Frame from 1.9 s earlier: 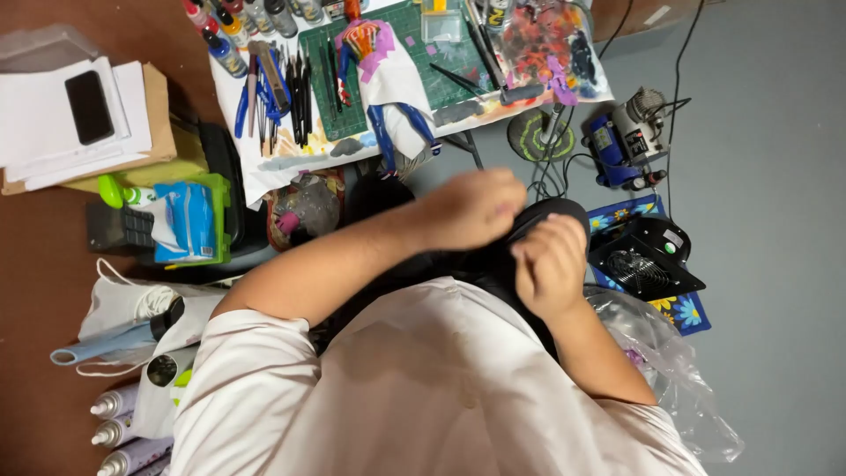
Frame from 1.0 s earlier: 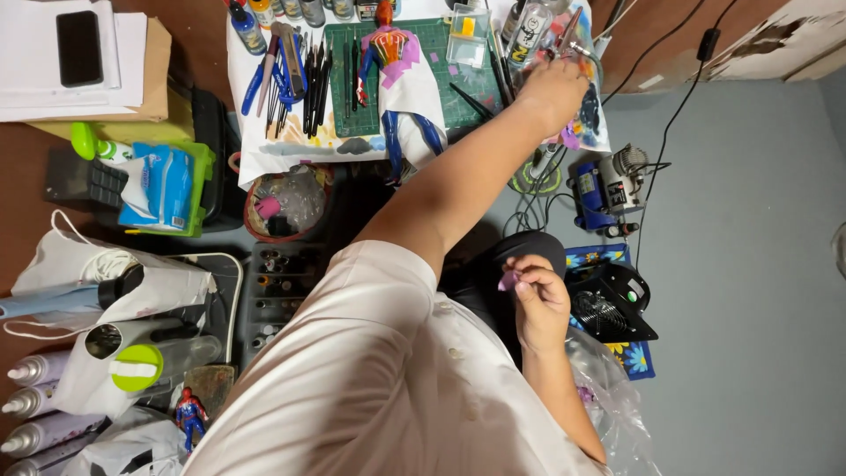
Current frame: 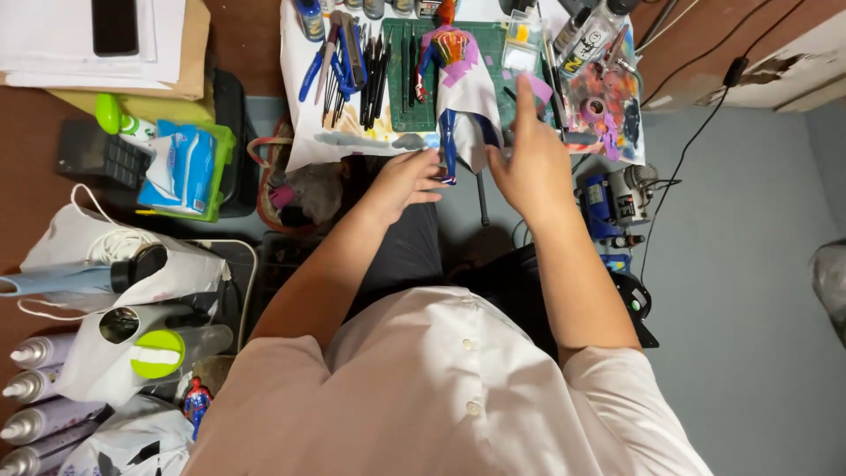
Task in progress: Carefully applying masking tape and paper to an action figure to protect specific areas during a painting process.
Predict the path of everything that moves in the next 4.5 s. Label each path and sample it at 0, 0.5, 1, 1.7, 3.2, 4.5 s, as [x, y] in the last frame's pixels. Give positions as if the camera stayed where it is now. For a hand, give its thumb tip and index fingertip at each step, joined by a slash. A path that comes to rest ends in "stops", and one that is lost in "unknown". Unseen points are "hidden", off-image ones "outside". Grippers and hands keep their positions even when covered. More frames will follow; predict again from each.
Spider-Man action figure: [460, 82] [463, 84] [522, 132] [575, 129] [511, 110] [538, 102]
strip of purple masking tape: [538, 87] [557, 136] [573, 176] [603, 192] [566, 170] [610, 165]
white paper towel sheet: [161, 167] [161, 167] [161, 167] [161, 167] [378, 267] [472, 191]
left hand: [437, 147]/[436, 156] [471, 176]/[470, 164] [459, 187]/[459, 177] [301, 167]/[308, 173] [350, 276]/[392, 268] [452, 201]/[461, 169]
right hand: [489, 153]/[524, 79] [505, 156]/[526, 91] [539, 217]/[597, 174] [563, 214]/[616, 187] [534, 202]/[590, 169] [566, 196]/[621, 167]

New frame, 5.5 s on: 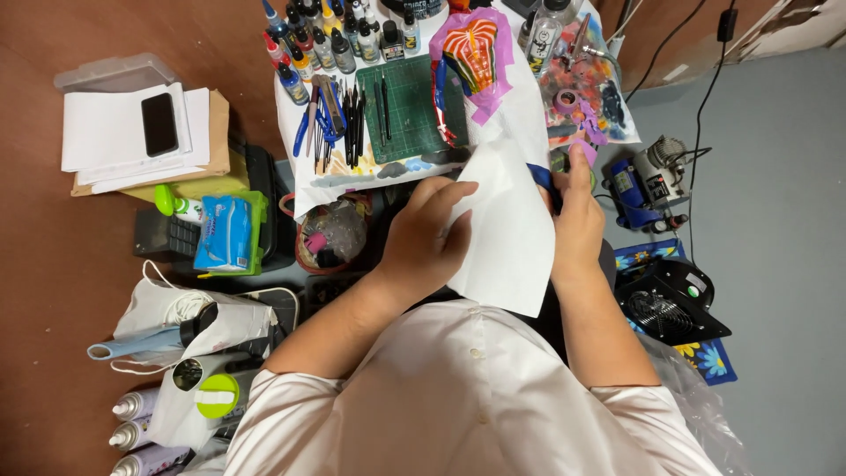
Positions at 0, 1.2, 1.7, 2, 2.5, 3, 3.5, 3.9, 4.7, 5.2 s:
Spider-Man action figure: [492, 103] [486, 114] [483, 114] [475, 118] [474, 124] [474, 116] [466, 119] [466, 125] [445, 151] [439, 159]
strip of purple masking tape: [583, 149] [571, 145] [566, 142] [546, 164] [538, 171] [537, 172] [533, 175] [530, 177] [524, 184] [521, 184]
white paper towel sheet: [505, 231] [456, 172] [437, 146] [420, 148] [423, 139] [435, 125] [428, 141] [417, 140] [387, 163] [398, 154]
left hand: [460, 216]/[471, 187] [440, 160]/[444, 142] [399, 113]/[401, 111] [379, 109]/[379, 117] [407, 137]/[402, 108] [440, 156]/[417, 115] [423, 155]/[418, 116] [411, 159]/[407, 119] [391, 160]/[393, 139] [411, 182]/[373, 126]
right hand: [547, 188]/[585, 150] [535, 188]/[570, 148] [528, 193]/[569, 146] [522, 199]/[564, 150] [521, 205]/[559, 158] [518, 205]/[557, 160] [513, 207]/[549, 164] [510, 208]/[546, 167] [508, 216]/[537, 181] [506, 216]/[534, 182]

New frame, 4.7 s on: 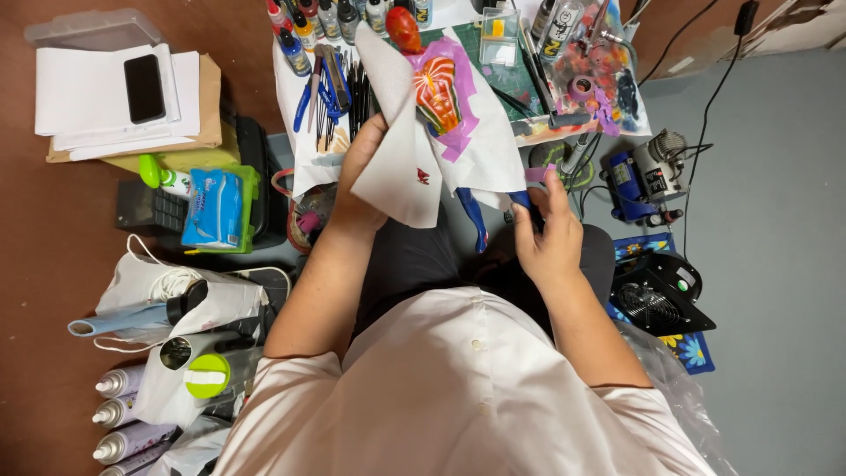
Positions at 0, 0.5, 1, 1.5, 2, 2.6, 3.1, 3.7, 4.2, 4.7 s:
white paper towel sheet: [399, 145] [409, 136] [405, 121] [403, 110] [413, 104] [418, 120] [408, 129] [407, 140] [405, 146] [415, 148]
left hand: [404, 142]/[406, 119] [421, 167]/[383, 104] [405, 152]/[408, 120] [409, 121]/[397, 122] [426, 133]/[418, 102] [423, 155]/[422, 114] [423, 145]/[415, 108] [392, 123]/[404, 101] [376, 119]/[376, 127] [380, 136]/[374, 106]

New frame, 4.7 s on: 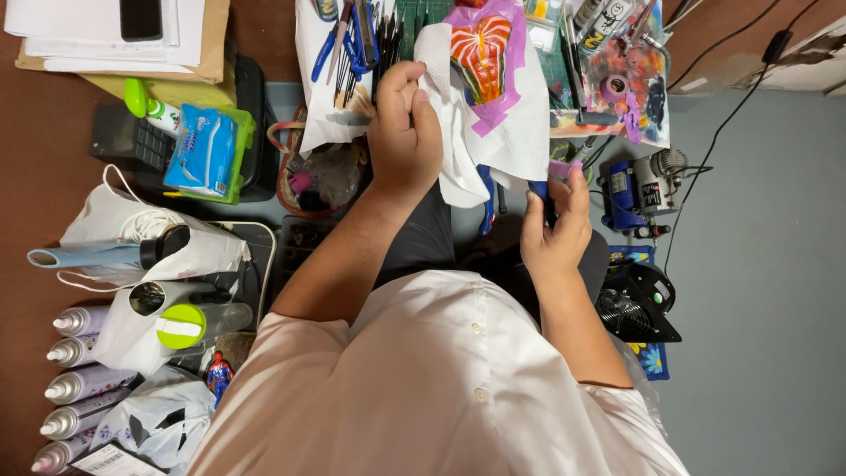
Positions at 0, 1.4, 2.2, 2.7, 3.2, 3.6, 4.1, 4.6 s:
white paper towel sheet: [452, 119] [464, 129] [461, 139] [461, 143] [456, 139] [445, 142] [461, 140] [473, 137]
left hand: [417, 99]/[417, 65] [449, 116]/[457, 94] [442, 79]/[450, 53] [441, 82]/[456, 70] [455, 79]/[430, 59] [447, 81]/[453, 71] [443, 86]/[441, 74] [449, 120]/[444, 77]

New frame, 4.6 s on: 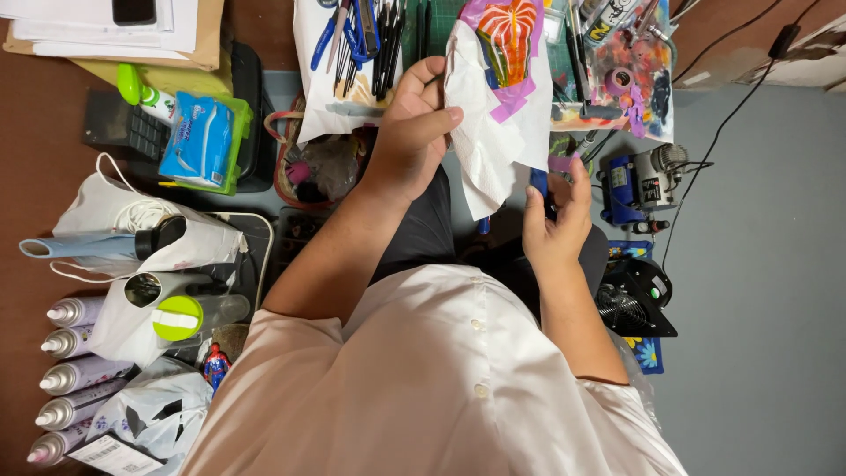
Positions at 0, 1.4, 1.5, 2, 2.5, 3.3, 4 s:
Spider-Man action figure: [508, 99] [454, 124] [453, 127] [466, 149] [469, 152] [464, 154] [478, 158]
strip of purple masking tape: [562, 163] [530, 167] [557, 167] [513, 193] [474, 176] [457, 199] hidden
white paper towel sheet: [477, 130] [443, 163] [441, 166] [447, 183] [453, 184] [447, 179] [454, 186]
left hand: [453, 111]/[448, 66] [456, 136]/[436, 105] [452, 140]/[432, 105] [459, 172]/[442, 132] [468, 186]/[459, 156] [465, 185]/[456, 160] [479, 200]/[465, 158]
right hand: [533, 192]/[578, 164] [521, 208]/[553, 164] [546, 198]/[564, 163] [517, 178]/[527, 163] [474, 173]/[480, 170] [460, 198]/[465, 199] [477, 197]/[478, 198]

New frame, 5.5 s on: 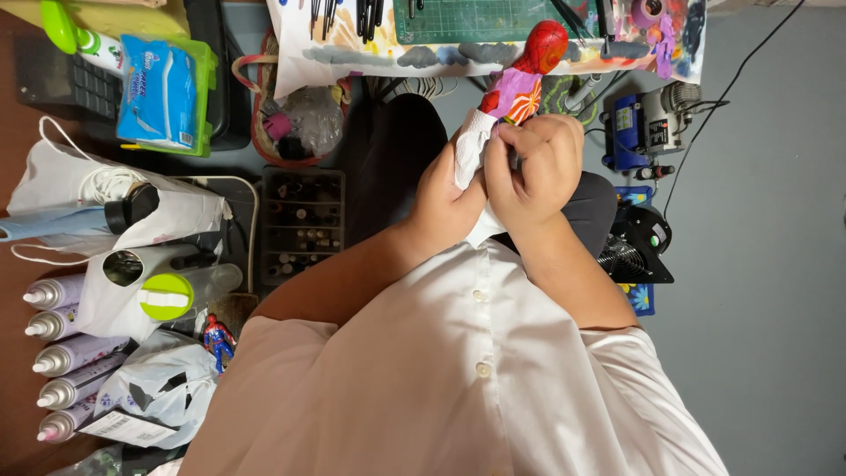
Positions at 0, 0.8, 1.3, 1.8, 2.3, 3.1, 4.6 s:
left hand: [487, 165]/[478, 125] [490, 169]/[487, 127] [493, 168]/[490, 127] [493, 170]/[490, 129] [499, 168]/[494, 128] stops
right hand: [502, 127]/[501, 129] [507, 123]/[533, 118] [509, 123]/[533, 118] [512, 128]/[511, 126] [515, 128]/[506, 129] [529, 125]/[537, 117] [516, 136]/[525, 131]

